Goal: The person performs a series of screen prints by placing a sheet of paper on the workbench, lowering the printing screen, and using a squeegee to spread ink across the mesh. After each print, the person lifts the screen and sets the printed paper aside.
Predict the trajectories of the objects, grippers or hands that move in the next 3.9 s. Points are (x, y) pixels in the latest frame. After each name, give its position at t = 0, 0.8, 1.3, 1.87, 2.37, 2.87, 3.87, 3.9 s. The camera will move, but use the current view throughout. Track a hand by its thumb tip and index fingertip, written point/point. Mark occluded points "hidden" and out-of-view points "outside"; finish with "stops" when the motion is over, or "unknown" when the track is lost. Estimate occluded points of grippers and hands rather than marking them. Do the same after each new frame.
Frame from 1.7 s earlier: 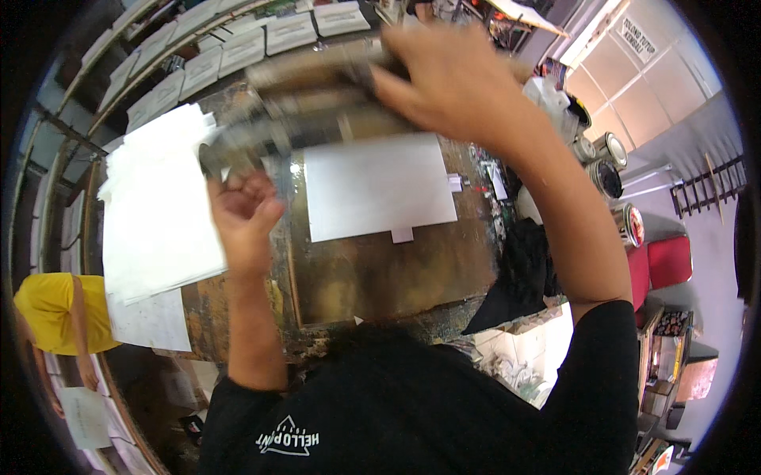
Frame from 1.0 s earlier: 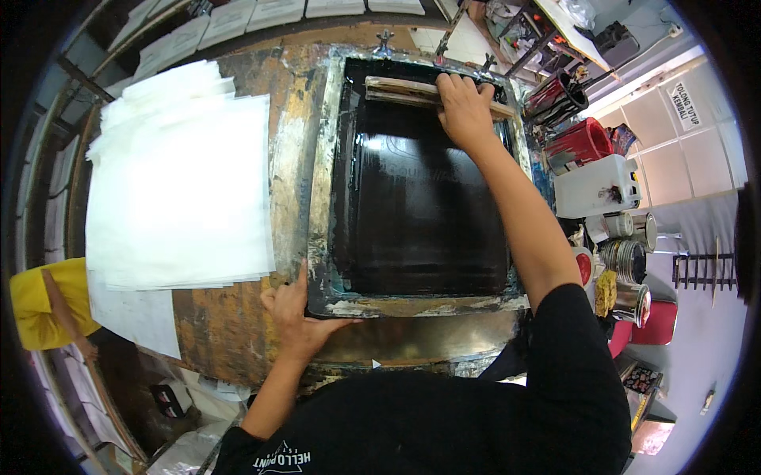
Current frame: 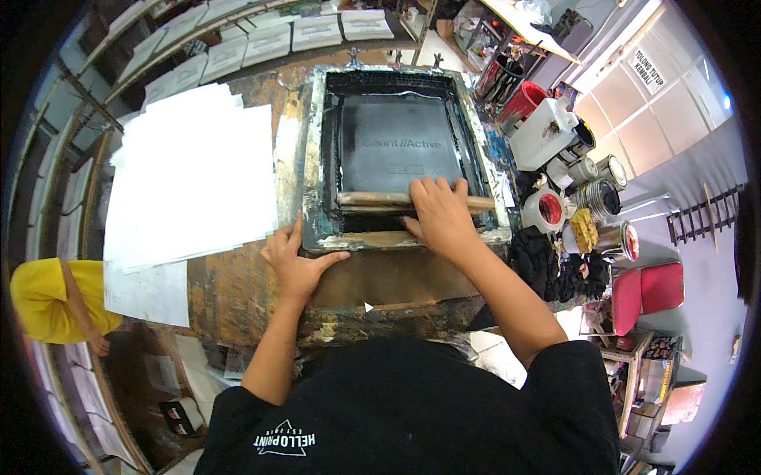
ink-stained screen printing frame: (398, 152) (388, 36) (380, 62) (392, 66) (389, 58) (395, 55) (392, 169) (394, 168)
wooden squeegee: (414, 203) (421, 4) (435, 28) (436, 39) (375, 18) (361, 25) (401, 133) (400, 127)
white sheet of paper: hidden (397, 153) (246, 201) (161, 248) (161, 248) (161, 248) hidden hidden
white sheet of paper: (193, 190) (193, 190) (193, 190) (240, 178) (398, 165) (406, 157) hidden hidden
left hand: (347, 252)/(301, 213) (348, 108)/(345, 103) (171, 228)/(173, 236) (327, 261)/(306, 201) (456, 264)/(446, 203) (429, 216)/(403, 164) (344, 282)/(300, 232) (344, 282)/(300, 233)
right hand: (413, 214)/(417, 198) outside/(460, 21) (435, 30)/(452, 11) (429, 40)/(443, 20) (398, 12)/(462, 52) (404, 17)/(449, 41) (408, 142)/(402, 126) (407, 134)/(401, 115)

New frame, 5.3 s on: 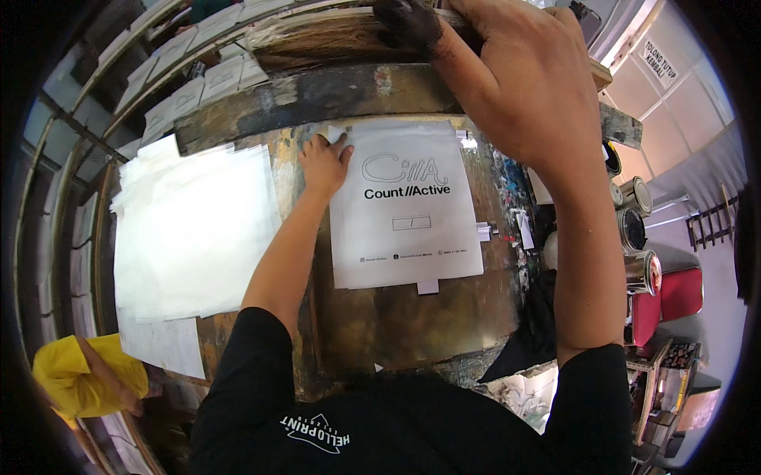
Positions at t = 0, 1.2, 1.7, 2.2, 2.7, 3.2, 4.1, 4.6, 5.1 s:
ink-stained screen printing frame: (380, 93) (368, 123) (399, 121) (399, 148) (406, 199) (398, 202) (405, 203) (382, 162) (386, 86)
wooden squeegee: (416, 33) (438, 67) (365, 75) (437, 107) (412, 142) (403, 129) (422, 264) (429, 104) (306, 54)
white sheet of paper: (404, 204) (148, 392) (148, 392) (148, 392) (148, 392) (148, 392) hidden hidden hidden
white sheet of paper: (196, 234) (248, 231) (406, 211) (415, 225) hidden hidden hidden (416, 214) (397, 205)
left hand: (348, 148)/(342, 138) (364, 313)/(337, 254) (471, 317)/(457, 256) (375, 251)/(331, 208) (355, 325)/(304, 276) (355, 332)/(306, 281) (350, 314)/(307, 273) (293, 173)/(282, 153) (313, 167)/(310, 164)
right hand: (383, 13)/(471, 47) (429, 80)/(457, 44) (376, 40)/(470, 77) (404, 110)/(447, 82) (423, 157)/(413, 134) (410, 138)/(401, 118) (418, 272)/(422, 258) (406, 110)/(449, 83) outside/(477, 52)

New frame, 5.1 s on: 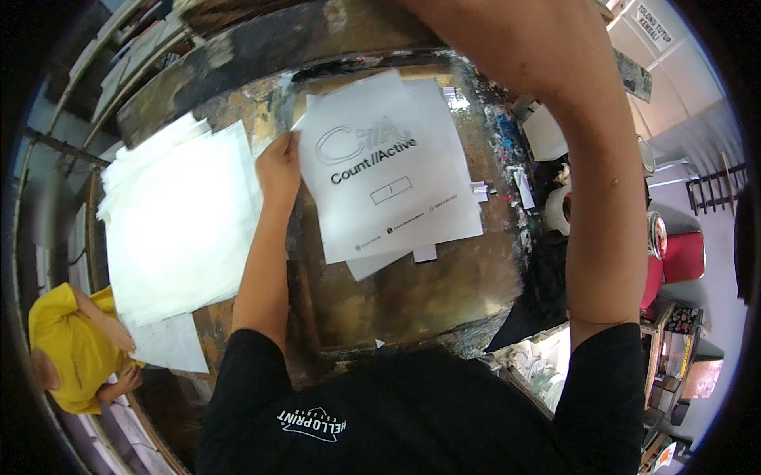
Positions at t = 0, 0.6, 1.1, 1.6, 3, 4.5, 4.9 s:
ink-stained screen printing frame: (345, 30) (338, 85) (341, 87) (397, 70) (392, 168) (372, 10) (339, 67)
wooden squeegee: (244, 9) (411, 27) (370, 40) hidden (388, 97) outside (401, 1)
white sheet of paper: (383, 170) (169, 267) (180, 318) (180, 318) hidden hidden hidden
white sheet of paper: (184, 223) (184, 223) (364, 172) (393, 170) hidden (393, 165) (249, 236)
left hand: (293, 139)/(290, 136) (171, 294)/(150, 299) (437, 276)/(413, 210) (469, 285)/(459, 220) (351, 312)/(295, 262) (311, 113)/(308, 110) (185, 271)/(187, 270)
right hand: outside (400, 35)/outside (333, 5)/(434, 29) outside/(457, 28) (400, 106)/(386, 85) outside outside

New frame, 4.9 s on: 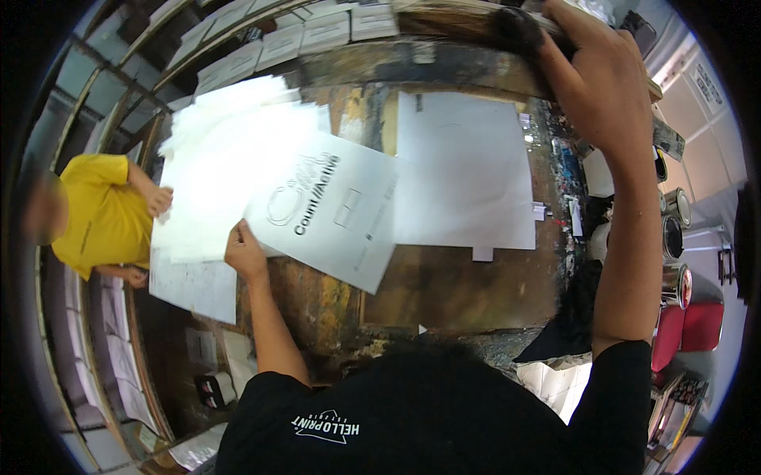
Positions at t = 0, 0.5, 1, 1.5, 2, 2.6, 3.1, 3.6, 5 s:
ink-stained screen printing frame: (470, 68) (454, 82) (505, 80) (500, 55) (467, 158) (465, 168) (461, 170) (473, 166) (445, 76)
wooden squeegee: (523, 33) (524, 56) (493, 38) (449, 11) (487, 193) (471, 91) (474, 150) (483, 230) (526, 45)
white sheet of paper: (321, 202) (224, 211) (224, 211) (224, 211) (224, 211) (224, 211) hidden hidden hidden
white sheet of paper: (232, 166) (305, 182) (476, 178) (481, 175) hidden hidden hidden hidden (281, 201)
left hand: (242, 221)/(243, 222) (344, 270)/(319, 218) (515, 285)/(507, 224) (514, 279)/(510, 223) (407, 269)/(359, 218) (408, 295)/(361, 235) (405, 286)/(365, 236) (405, 271)/(364, 226) (213, 232)/(214, 233)
right hand: (529, 30)/(544, 13) (529, 49)/(543, 20) (525, 26)/(569, 77) outside/(555, 49) (502, 200)/(494, 168) (477, 102)/(470, 80) (481, 159)/(475, 136) (477, 246)/(485, 224) (534, 48)/(552, 31)

